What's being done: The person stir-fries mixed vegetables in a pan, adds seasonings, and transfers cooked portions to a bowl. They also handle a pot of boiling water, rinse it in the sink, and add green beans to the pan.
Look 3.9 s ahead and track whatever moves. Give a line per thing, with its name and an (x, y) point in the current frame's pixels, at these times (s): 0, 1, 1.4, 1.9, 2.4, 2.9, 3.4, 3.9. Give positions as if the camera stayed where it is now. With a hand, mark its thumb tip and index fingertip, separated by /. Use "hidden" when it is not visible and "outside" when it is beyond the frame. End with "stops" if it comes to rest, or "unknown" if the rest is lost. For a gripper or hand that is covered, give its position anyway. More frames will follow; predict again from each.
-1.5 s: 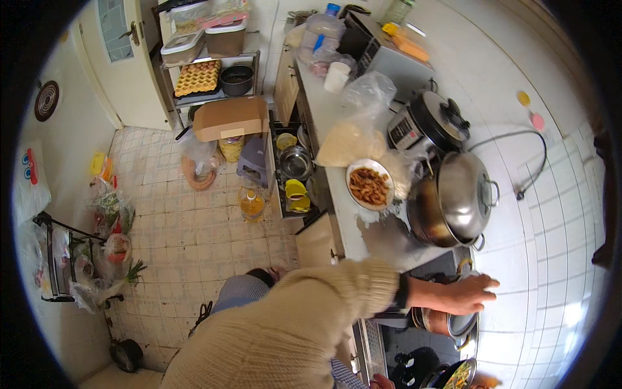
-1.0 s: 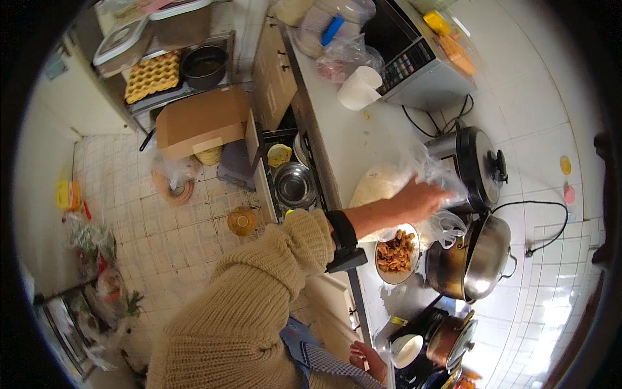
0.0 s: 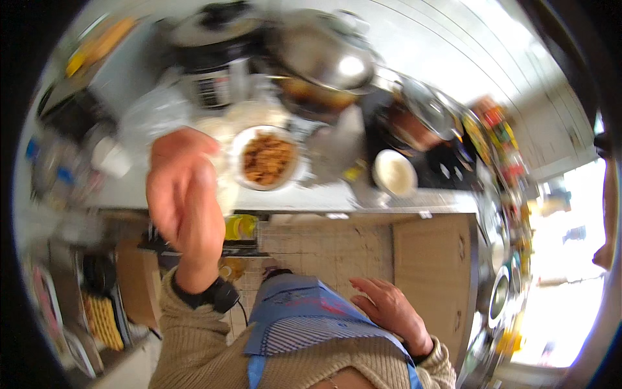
pair of dark chopsticks: hidden (503, 252) (503, 252) (503, 252) (499, 249) (510, 249) (529, 262) (511, 255)
left hand: (199, 181)/(188, 157) outside/(527, 381) (542, 334)/(546, 322) (485, 244)/(484, 242) (476, 228)/(474, 227) (474, 219)/(475, 217) (517, 247)/(519, 240) (483, 232)/(485, 229)
right hand: (356, 300)/(355, 281) (439, 368)/(445, 362) (471, 340)/(477, 333) (507, 275)/(507, 275) (492, 254)/(492, 253) (507, 252)/(509, 248) (528, 258)/(523, 257) (512, 248)/(506, 250)

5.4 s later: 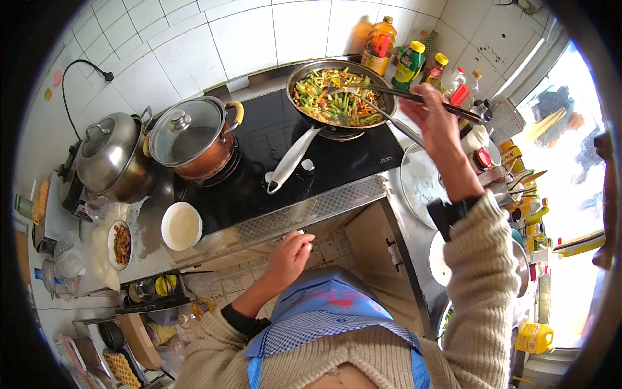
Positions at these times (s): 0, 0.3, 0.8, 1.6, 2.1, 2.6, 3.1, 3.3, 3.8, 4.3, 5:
pair of dark chopsticks: (430, 102) (431, 113) (433, 119) (426, 112) (449, 141) (422, 134) (403, 178) (402, 185) (437, 157) (516, 321) (513, 325)
metal spatula: (379, 111) (379, 111) (374, 91) (386, 97) (369, 108) (379, 94) (366, 122) (367, 128) (393, 108) (526, 246) (527, 242)
large glass lid with black handle: (430, 187) (430, 187) (430, 187) (430, 187) (430, 187) (430, 187) (430, 187) (430, 187) (430, 187) (430, 187) (438, 147)
left hand: (312, 246)/(314, 237) (266, 236)/(264, 224) (303, 174)/(287, 154) (303, 183)/(291, 154) (308, 185)/(295, 158) (291, 171)/(283, 147) (275, 169)/(271, 147) (276, 169)/(271, 147) (322, 177)/(332, 159) (447, 185)/(444, 193) (469, 158)/(466, 165)
right hand: (432, 89)/(420, 91) (428, 106)/(427, 102) (421, 114)/(419, 108) (415, 119)/(419, 116) (431, 145)/(426, 126) (414, 132)/(420, 130) (397, 150)/(382, 157) (395, 156)/(379, 162) (410, 169)/(412, 163) (489, 322)/(499, 311) (490, 319)/(494, 311)

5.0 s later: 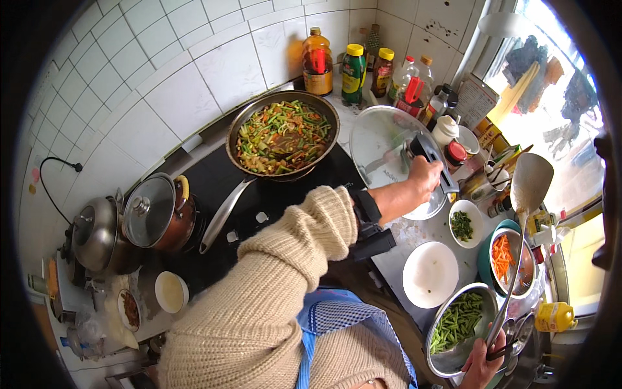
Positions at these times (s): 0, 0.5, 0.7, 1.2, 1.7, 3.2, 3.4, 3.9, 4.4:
pair of dark chopsticks: (502, 350) (476, 329) (457, 323) (383, 281) (372, 270) hidden (520, 353) (462, 85) (293, 104)
metal spatula: (520, 248) (473, 229) (446, 227) (400, 234) (399, 222) (363, 242) stops
large glass lid with black handle: (400, 161) (301, 118) (287, 129) (286, 130) (283, 126) (280, 129) (280, 129) (280, 129) (286, 132)
handful of cut green beans: hidden hidden hidden hidden hidden (452, 318) (469, 313) (432, 211) (234, 107)
left hand: (440, 163)/(437, 173) (314, 93)/(308, 96) (295, 101)/(289, 105) (284, 103)/(281, 106) (265, 102)/(272, 113) (444, 336)/(462, 322) (464, 332)/(477, 314) (441, 237)/(449, 200) (223, 100)/(219, 83)
right hand: (482, 338)/(489, 327) (453, 323)/(464, 306) (434, 321)/(443, 308) (375, 284)/(387, 288) (361, 255)/(374, 257) (481, 374)/(485, 367) (515, 358)/(523, 348) (463, 93)/(478, 105) (282, 117)/(294, 109)

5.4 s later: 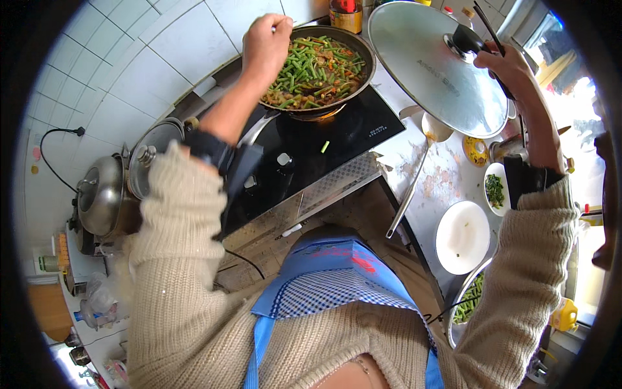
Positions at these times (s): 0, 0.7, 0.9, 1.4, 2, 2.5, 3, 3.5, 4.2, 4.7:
pair of dark chopsticks: (500, 53) (543, 123) (537, 125) (528, 116) (381, 21) (448, 107) (494, 239) outside outside (523, 368)
large glass lid with black handle: (439, 68) (480, 140) (476, 145) (467, 141) (338, 59) (302, 65) (334, 80) stops
single green bean piece: (325, 147) hidden hidden hidden (318, 212) (311, 214) (395, 274) outside hidden hidden
left hand: (294, 28)/(289, 28) (348, 111)/(333, 104) (340, 115)/(328, 111) (326, 140)/(325, 137) (326, 203)/(320, 199) (308, 215)/(308, 216) (385, 258)/(391, 262) (486, 387)/outside (519, 363)/(520, 361) (528, 358)/(528, 356)
right hand: (475, 58)/(481, 55) (525, 147)/(529, 121) (521, 152)/(526, 124) (513, 143)/(516, 118) (364, 42)/(370, 27) (310, 53)/(319, 44) (507, 253)/(516, 248) outside outside (526, 365)/(528, 361)

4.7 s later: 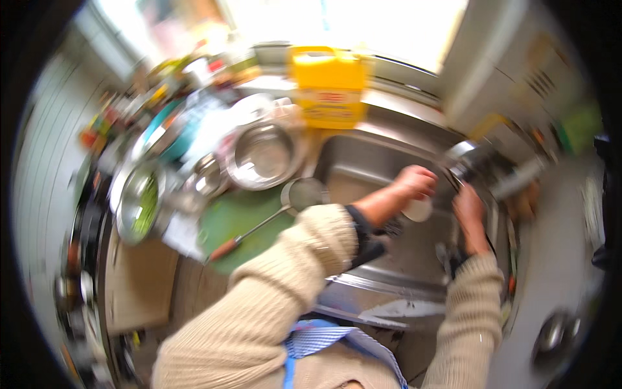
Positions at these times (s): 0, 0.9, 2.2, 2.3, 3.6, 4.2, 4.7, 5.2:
pair of dark chopsticks: (465, 196) (456, 205) (203, 145) (201, 148) (184, 204) (177, 154) (207, 146) (165, 178)
large steel bowl of green beans: (139, 201) (139, 201) (153, 210) (152, 211) (134, 224) (134, 224) (134, 224) (129, 222)
steel colander of carrot strips: (160, 131) (160, 131) (166, 118) (164, 119) (153, 196) (144, 144) (169, 126) (167, 132)
left hand: (432, 178)/(435, 178) (339, 199)/(350, 188) (142, 239)/(142, 232) (141, 239)/(140, 231) (170, 203)/(173, 192) (112, 163)/(114, 157) (131, 229)/(133, 222) (148, 256)/(155, 246)
right hand: (463, 187)/(461, 181) (452, 206)/(456, 205) (192, 128)/(193, 131) (190, 127)/(192, 131) (175, 194)/(177, 188) (168, 138)/(169, 143) (185, 122)/(189, 125) (158, 180)/(166, 177)

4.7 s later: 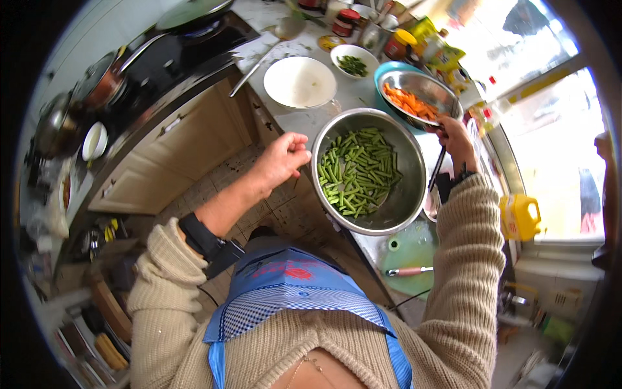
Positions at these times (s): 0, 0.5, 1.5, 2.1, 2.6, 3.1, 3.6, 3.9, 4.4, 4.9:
pair of dark chopsticks: (440, 160) (466, 202) (307, 94) (300, 85) (300, 85) (300, 85) (300, 85) (300, 85) (300, 85) hidden
large glass lid with black handle: (194, 10) (194, 10) (194, 10) (194, 10) (194, 10) (194, 10) (194, 10) (194, 10) (192, 12) outside
large steel bowl of green beans: (368, 171) (377, 179) (354, 132) stops
handful of carrot strips: hidden hidden hidden hidden hidden (405, 104) (401, 106) (426, 125) (456, 101) outside
left hand: (309, 152)/(306, 139) (323, 214)/(327, 200) (192, 150)/(198, 146) (166, 101)/(170, 98) (171, 79)/(176, 68) (176, 77)/(181, 66) (177, 57)/(185, 47) (177, 7)/outside outside outside
right hand: (438, 117)/(435, 121) (461, 195)/(467, 203) (301, 97)/(303, 96) (239, 65)/(234, 53) (238, 82)/(244, 79) (398, 106)/(414, 93) (397, 116)/(396, 96) (430, 130)/(434, 117) (458, 98)/(463, 96) outside

